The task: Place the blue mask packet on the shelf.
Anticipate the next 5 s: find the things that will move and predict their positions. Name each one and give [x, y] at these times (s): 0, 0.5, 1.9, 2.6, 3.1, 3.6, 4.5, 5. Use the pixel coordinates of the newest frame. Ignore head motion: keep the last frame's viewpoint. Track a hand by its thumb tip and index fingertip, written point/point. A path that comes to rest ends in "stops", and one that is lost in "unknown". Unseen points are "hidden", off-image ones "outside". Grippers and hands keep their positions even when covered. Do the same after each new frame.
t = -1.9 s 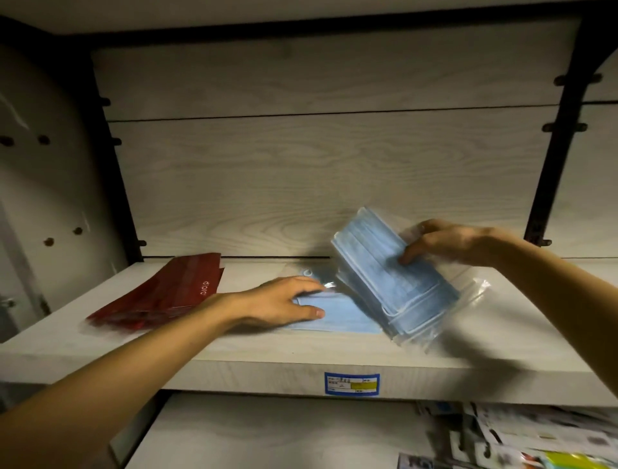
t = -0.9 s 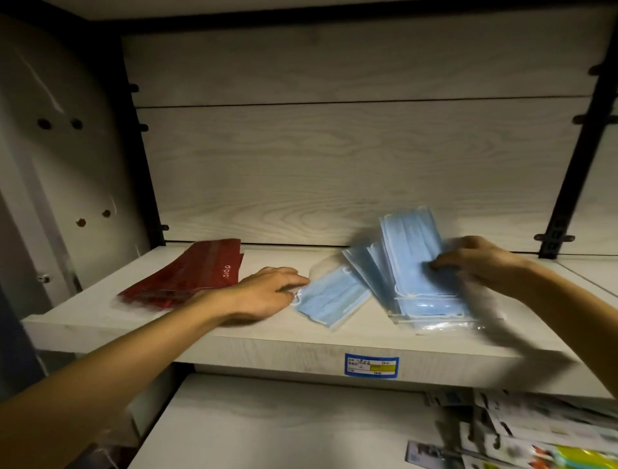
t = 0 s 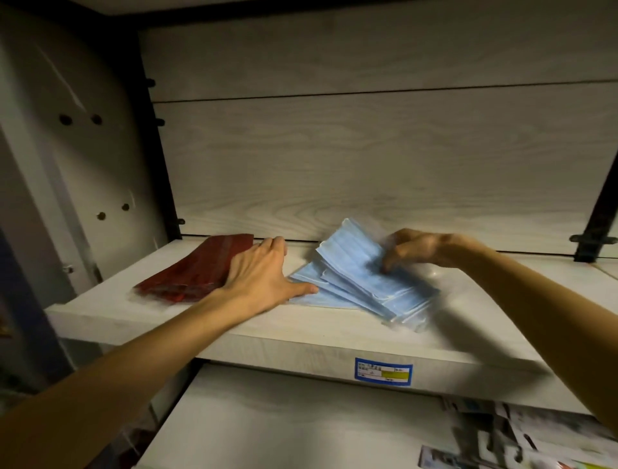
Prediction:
stack of blue mask packets: [375, 274] [379, 239] [370, 207] [400, 259] [397, 258] [396, 259] [398, 251] [434, 213]
left hand: [319, 286]/[283, 252] [339, 242]/[300, 240] [372, 188]/[365, 191] [373, 272]/[365, 252] [379, 260]/[364, 233] [387, 257]/[363, 240] [382, 237]/[377, 214] [443, 239]/[405, 212]
right hand: [384, 260]/[383, 253] [400, 240]/[410, 229] [438, 244]/[429, 249] [458, 270]/[452, 261] [465, 262]/[469, 240] [462, 262]/[469, 248] [451, 245]/[439, 225] [478, 254]/[479, 246]

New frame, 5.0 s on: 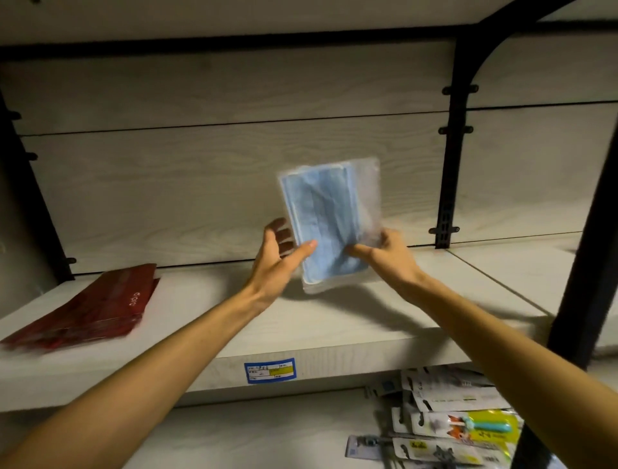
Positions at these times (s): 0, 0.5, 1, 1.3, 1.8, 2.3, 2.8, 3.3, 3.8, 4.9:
stack of blue mask packets: [328, 222] [329, 260] [322, 279] [340, 265] [403, 280] [396, 277] [393, 279] [417, 269] stops
stack of red mask packets: [92, 308] [92, 308] [92, 308] [92, 308] [92, 308] [92, 308] [92, 308] [92, 308] [123, 302] [185, 272]
left hand: [314, 245]/[289, 225] [327, 264]/[312, 263] [322, 286]/[314, 280] [343, 288]/[334, 272] [433, 320]/[409, 293] [428, 288]/[413, 287] [422, 288]/[404, 271] [354, 273]/[342, 267] [92, 278]/[82, 276] [128, 267]/[125, 265]
right hand: [347, 254]/[348, 246] [345, 267]/[356, 267] [354, 281]/[364, 282] [382, 282]/[391, 263] [482, 319]/[491, 293] [460, 283]/[472, 290] [448, 279]/[443, 254] [373, 263]/[373, 247] [148, 290]/[165, 299] [183, 269]/[185, 272]

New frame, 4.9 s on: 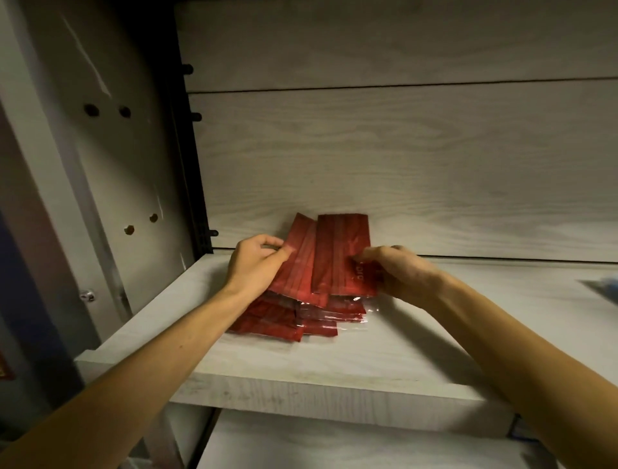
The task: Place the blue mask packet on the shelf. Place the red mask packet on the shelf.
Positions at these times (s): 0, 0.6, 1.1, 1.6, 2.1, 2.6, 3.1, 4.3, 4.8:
stack of red mask packets: [338, 261] [349, 280] [364, 276] [357, 289] [355, 304] [361, 288] [388, 272] [364, 277] [379, 272]
red mask packet: hidden hidden hidden hidden hidden [269, 306] [280, 304] [274, 311] [283, 313]
left hand: [291, 250]/[287, 247] [303, 265]/[312, 269] [304, 272]/[298, 258] [289, 268]/[297, 266] [298, 274]/[287, 261] [294, 284]/[282, 272] [278, 289]/[288, 258] [244, 293]/[256, 254] [304, 283]/[259, 258]
right hand: [354, 260]/[350, 263] [361, 277]/[371, 276] [369, 271]/[370, 270] [358, 280]/[360, 280] [349, 282]/[352, 279] [354, 285]/[354, 281] [382, 257]/[378, 257] [357, 263]/[358, 265] [376, 256]/[376, 259]

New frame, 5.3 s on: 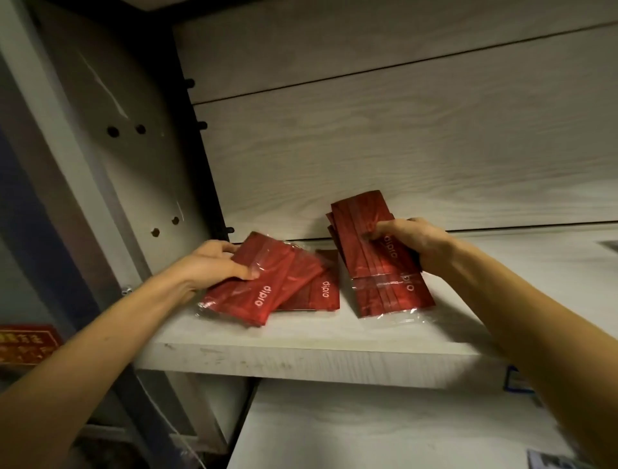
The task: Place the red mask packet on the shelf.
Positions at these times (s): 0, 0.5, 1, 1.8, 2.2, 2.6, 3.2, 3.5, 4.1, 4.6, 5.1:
stack of red mask packets: [378, 255] [367, 246] [372, 241] [346, 273] [351, 275] [360, 274] [368, 268] [363, 268] [353, 269] [354, 283] [354, 283]
red mask packet: [251, 278] [290, 245] [319, 264] hidden hidden hidden hidden hidden hidden hidden hidden
small bunch of red mask packets: hidden hidden hidden hidden [293, 276] [284, 277] [273, 283] [252, 263] [236, 216] [286, 251] [294, 243]
left hand: [257, 279]/[248, 258] [292, 244]/[290, 240] [315, 236]/[307, 250] [297, 272]/[299, 238] [308, 270]/[293, 240] [298, 278]/[276, 262] [265, 286]/[264, 260] [240, 264]/[243, 241] [219, 215]/[220, 192] [279, 244]/[297, 222] [287, 237]/[287, 203]
right hand: [369, 240]/[372, 241] [364, 234]/[359, 237] [376, 227]/[376, 234] [349, 262]/[362, 261] [356, 265]/[367, 260] [366, 263]/[379, 258] [375, 257]/[386, 253] [373, 256]/[386, 254] [369, 254]/[380, 252] [342, 240]/[352, 218] [339, 231]/[337, 231]

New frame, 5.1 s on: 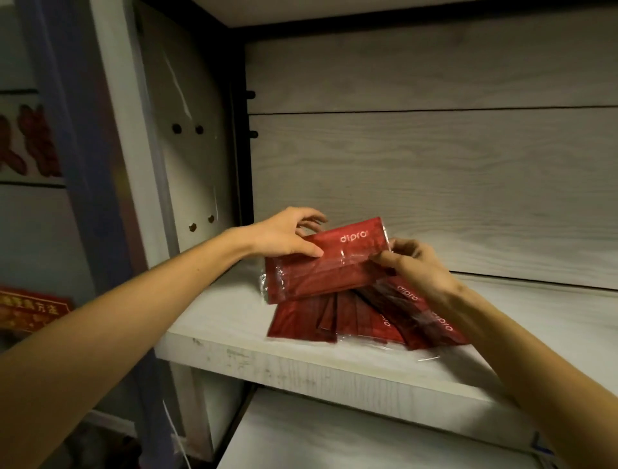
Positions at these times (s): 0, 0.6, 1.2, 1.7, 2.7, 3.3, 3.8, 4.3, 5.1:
stack of red mask packets: [410, 314] [410, 314] [410, 314] [410, 314] [419, 318] outside outside outside outside
small bunch of red mask packets: [325, 260] [380, 292] [380, 292] hidden hidden hidden hidden hidden hidden
red mask packet: [303, 320] [293, 314] [273, 262] [390, 279] hidden hidden hidden hidden hidden
left hand: [322, 254]/[325, 221] [292, 303]/[289, 290] [250, 230]/[264, 229] [361, 254]/[375, 256] [390, 276]/[384, 273] [582, 239]/[542, 216] [617, 263]/[571, 245] [578, 234]/[568, 224] [550, 307]/[508, 273]
right hand: [373, 257]/[372, 257] [443, 255]/[455, 305] [443, 269]/[448, 302] [453, 272]/[452, 297] [413, 305]/[415, 311] [585, 269]/[586, 234] [610, 330]/outside outside outside

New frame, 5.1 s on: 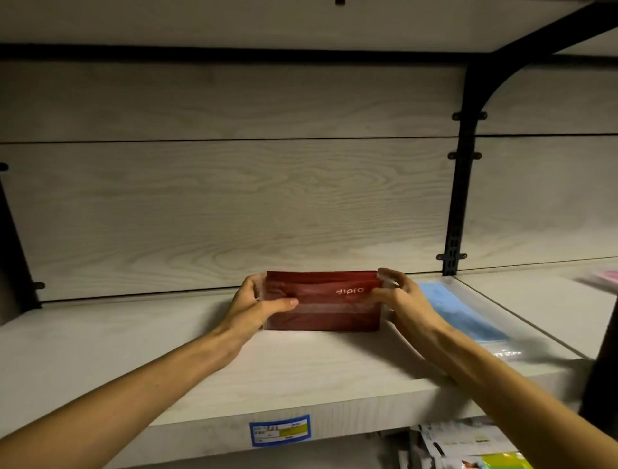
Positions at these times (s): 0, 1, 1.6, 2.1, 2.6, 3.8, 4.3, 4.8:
stack of red mask packets: [323, 301] [324, 309] [329, 267] [342, 313] [341, 319] [343, 320] [341, 321] [327, 329]
left hand: [299, 307]/[279, 282] [298, 311]/[294, 287] [315, 273]/[311, 264] [325, 308]/[323, 309] [327, 300]/[321, 313] [315, 316]/[319, 308] [318, 300]/[319, 312] [309, 311]/[305, 314]
right hand: [367, 299]/[373, 271] [333, 305]/[340, 291] [338, 281]/[338, 272] [343, 300]/[360, 314] [347, 297]/[353, 312] [357, 320]/[362, 339] [356, 295]/[363, 313] [342, 307]/[340, 320]

